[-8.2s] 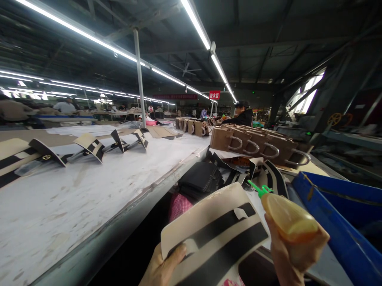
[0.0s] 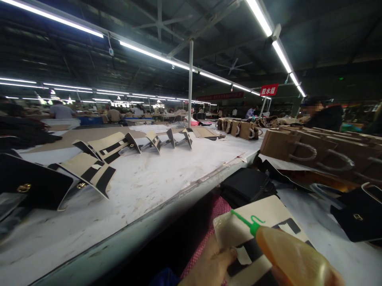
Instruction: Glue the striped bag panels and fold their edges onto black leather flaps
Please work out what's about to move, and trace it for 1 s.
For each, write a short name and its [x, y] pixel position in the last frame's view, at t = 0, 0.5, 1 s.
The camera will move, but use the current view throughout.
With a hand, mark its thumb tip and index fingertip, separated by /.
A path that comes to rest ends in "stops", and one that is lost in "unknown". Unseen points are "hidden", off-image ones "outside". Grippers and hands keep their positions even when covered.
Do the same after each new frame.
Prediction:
beige and black striped bag panel: [263, 237] [255, 242] [254, 248]
left hand: [238, 250]/[235, 228] [230, 247]/[227, 229] [232, 258]/[232, 249]

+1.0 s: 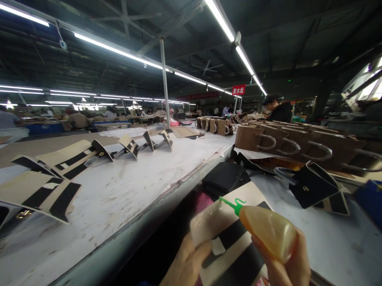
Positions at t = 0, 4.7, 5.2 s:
beige and black striped bag panel: [230, 237] [99, 186] [91, 190]
left hand: [211, 252]/[211, 243] [84, 201]/[85, 185] [127, 194]/[112, 187]

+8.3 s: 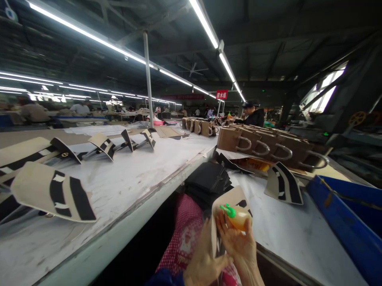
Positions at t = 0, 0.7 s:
glue bottle with green nozzle: [238, 218] [252, 227]
beige and black striped bag panel: [227, 213] [221, 237]
right hand: [248, 216]/[231, 209] [250, 236]/[247, 210]

